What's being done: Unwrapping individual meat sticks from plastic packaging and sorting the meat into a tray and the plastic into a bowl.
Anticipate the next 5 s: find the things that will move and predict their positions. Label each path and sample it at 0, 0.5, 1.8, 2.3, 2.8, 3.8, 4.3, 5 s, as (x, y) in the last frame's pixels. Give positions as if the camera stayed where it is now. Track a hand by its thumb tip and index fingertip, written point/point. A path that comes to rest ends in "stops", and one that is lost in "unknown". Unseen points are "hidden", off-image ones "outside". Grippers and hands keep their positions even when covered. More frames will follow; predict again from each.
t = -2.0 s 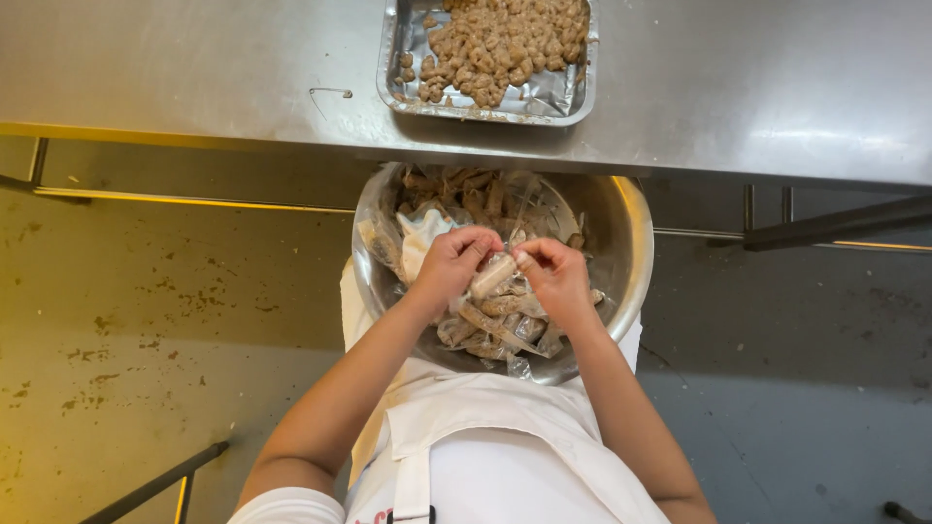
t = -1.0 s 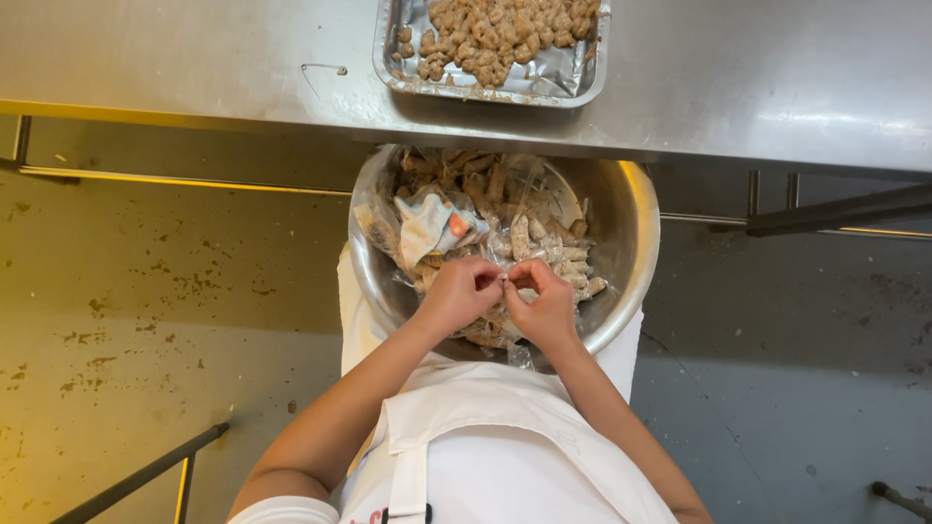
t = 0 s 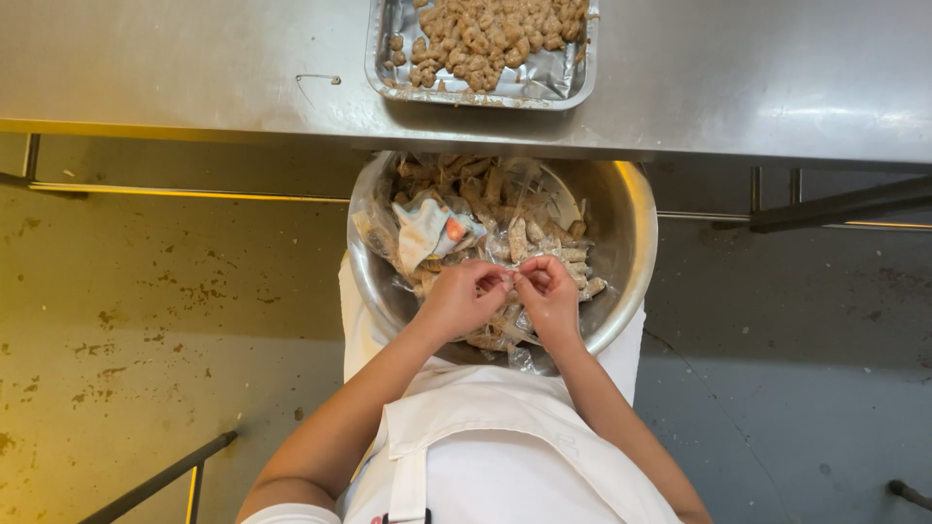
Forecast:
plastic-wrapped meat stick: (511, 285) (510, 278) hidden hidden (477, 299) (486, 276) (471, 277) (494, 267)
small white printed cloth: (433, 231) (433, 231) (433, 231) (433, 231) (433, 231) (473, 256) (461, 267) (392, 200)
left hand: (506, 291)/(506, 280) (515, 259)/(511, 267) (449, 322)/(450, 316) (447, 339)/(435, 330) (459, 302)/(466, 307) (480, 249)/(482, 246) (465, 245)/(476, 260) (497, 260)/(466, 195)
right hand: (515, 278)/(523, 268) (502, 282)/(490, 281) (458, 326)/(464, 317) (456, 330)/(455, 323) (480, 290)/(469, 282) (487, 262)/(481, 267) (480, 267)/(472, 274) (507, 249)/(494, 243)

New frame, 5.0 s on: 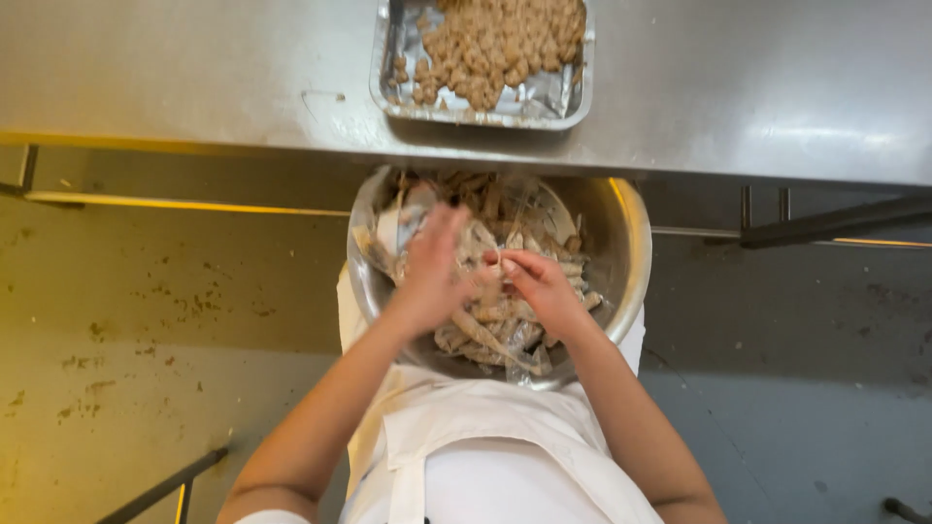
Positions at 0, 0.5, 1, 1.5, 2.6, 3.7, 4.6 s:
plastic-wrapped meat stick: (492, 279) (512, 247) (509, 293) (504, 285) (488, 288) (506, 265) (517, 299)
left hand: (495, 272)/(464, 208) (484, 208)/(476, 194) (481, 196)/(491, 215) (497, 277)/(497, 269) (478, 246)/(487, 260) (489, 209)/(479, 212) (511, 302)/(509, 301)
right hand: (504, 261)/(491, 256) (527, 213)/(516, 218) (513, 266)/(499, 275) (506, 278)/(508, 287) (504, 265)/(504, 267) (529, 251)/(526, 251) (517, 291)/(516, 281)

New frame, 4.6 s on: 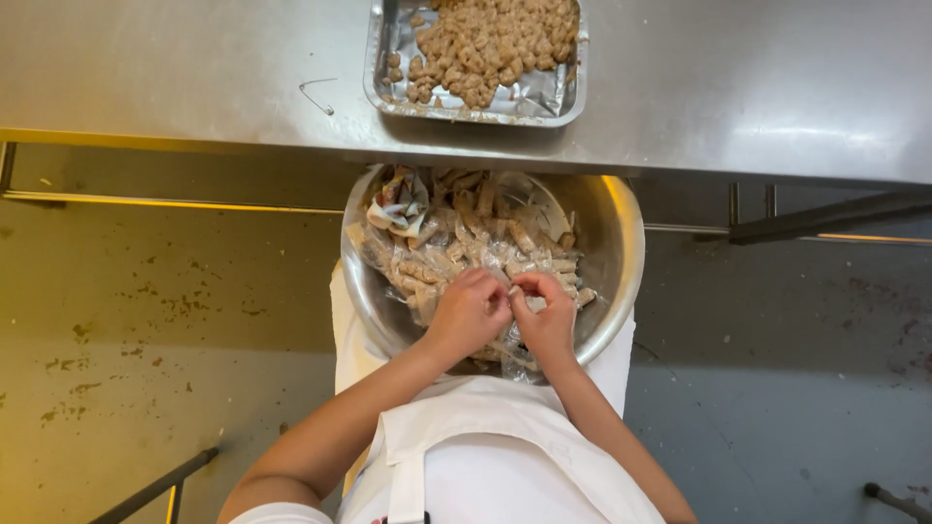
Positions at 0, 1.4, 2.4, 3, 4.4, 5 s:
plastic-wrapped meat stick: (513, 297) (482, 291) (473, 253) (545, 243) (584, 275) (488, 239)
small white printed cloth: (399, 205) (464, 261) (432, 223) stops
left hand: (507, 300)/(505, 299) (473, 266)/(483, 269) (457, 253)/(444, 197) (525, 264)/(522, 235) (402, 91)/(432, 84) (492, 262)/(504, 277)
right hand: (513, 288)/(512, 279) (479, 281)/(472, 280) (486, 234)/(471, 220) (555, 214)/(542, 232) (587, 278)/(573, 297) (519, 225)/(513, 227)

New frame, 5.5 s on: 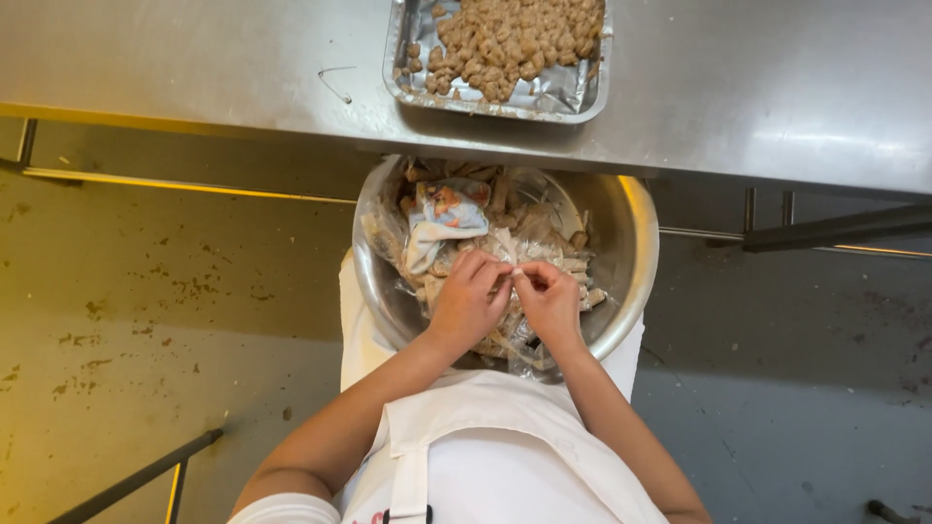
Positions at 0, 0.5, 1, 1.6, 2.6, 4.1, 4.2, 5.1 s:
plastic-wrapped meat stick: (514, 279) (509, 281) (521, 291) (502, 276) hidden (549, 270) (538, 274) (550, 259)
small white printed cloth: (444, 220) (444, 220) (447, 224) (466, 254) (441, 227) stops
open metal safety pin: (332, 82) (332, 82) (332, 82) (332, 82) (332, 82) hidden (349, 146) (345, 86)
left hand: (508, 279)/(511, 270) (507, 285)/(506, 273) (494, 233)/(495, 217) (462, 209)/(470, 220) (566, 257)/(572, 270) (353, 145)/(339, 111) (346, 144)/(346, 132) (534, 261)/(549, 263)
right hand: (517, 276)/(514, 272) (512, 274)/(521, 267) (521, 260)/(510, 266) (497, 259)/(490, 270) (575, 256)/(564, 237) (553, 274)/(541, 280) (557, 263)/(544, 264) (550, 243)/(544, 242)

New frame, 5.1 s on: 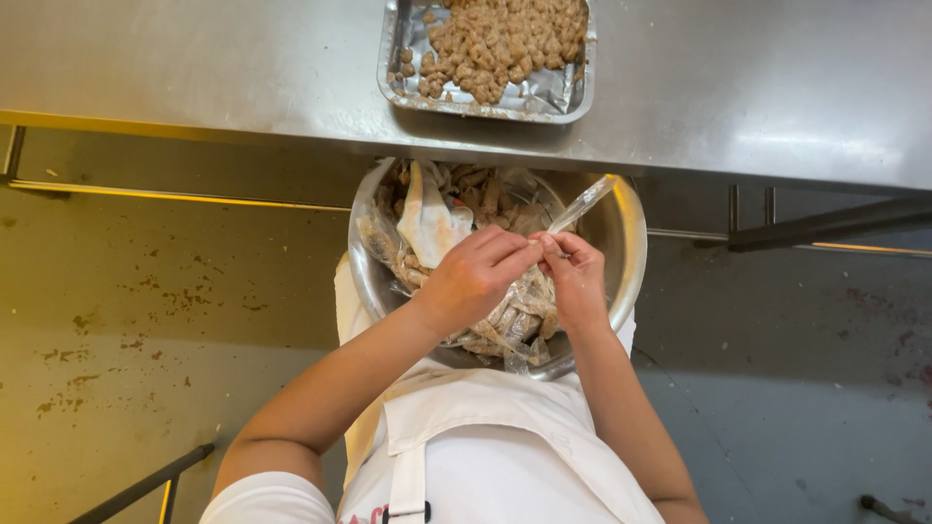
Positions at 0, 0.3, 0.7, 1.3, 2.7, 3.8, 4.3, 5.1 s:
plastic-wrapped meat stick: (542, 250) (529, 261) (520, 264) (509, 279) (518, 286) (510, 268) (504, 292) (510, 283)
small white printed cloth: (431, 223) (431, 223) (431, 223) (431, 223) (447, 212) (441, 205) stops
open metal safety pin: (340, 86) (339, 65) (335, 94) stops
left hand: (526, 250)/(541, 251) (320, 80)/(324, 75) (529, 251)/(529, 261) (510, 267)/(513, 248) (484, 250)/(483, 238) (402, 46)/outside (482, 171)/(492, 201) (503, 289)/(499, 282)
right hand: (541, 237)/(535, 236) (530, 262)/(520, 260) (515, 255)/(519, 258) (510, 278)/(507, 271) (518, 259)/(505, 263) (505, 262)/(494, 258) (514, 251)/(501, 257) (511, 283)/(508, 291)

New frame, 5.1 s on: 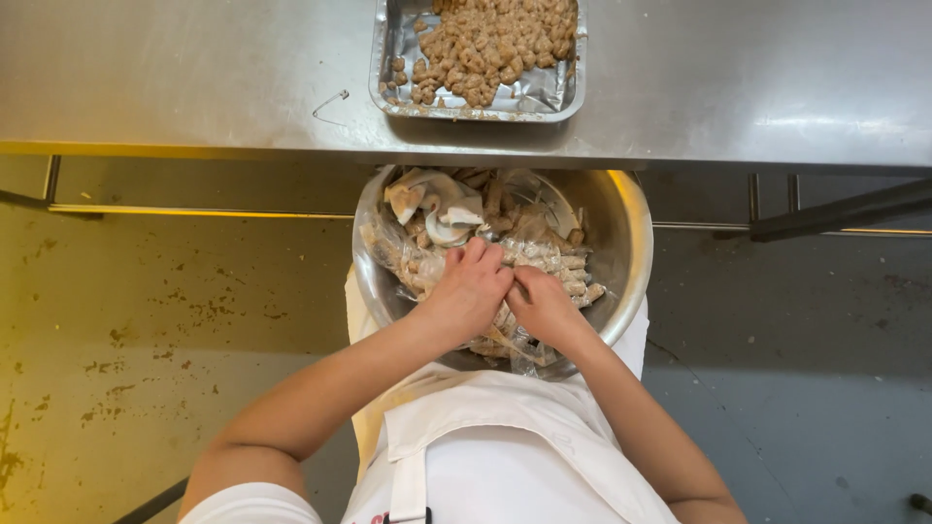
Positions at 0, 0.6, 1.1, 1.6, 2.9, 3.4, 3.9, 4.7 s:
plastic-wrapped meat stick: (510, 284) (590, 258) (495, 273) (502, 258) (515, 275) (506, 286) (508, 278) (489, 259)
open metal safety pin: (329, 105) (329, 105) (329, 105) (334, 127) (291, 118) stops
left hand: (502, 290)/(497, 283) (455, 153)/(453, 105) (491, 238)/(499, 250) (336, 155)/(330, 132) (508, 271)/(508, 265) (503, 284)/(502, 277) (508, 267)/(506, 265) (451, 200)/(456, 201)
right hand: (511, 283)/(509, 292) (592, 258)/(585, 265) (510, 246)/(510, 247) (526, 236)/(522, 236) (516, 267)/(515, 263) (509, 277)/(514, 267) (506, 277)/(501, 277) (486, 242)/(481, 245)

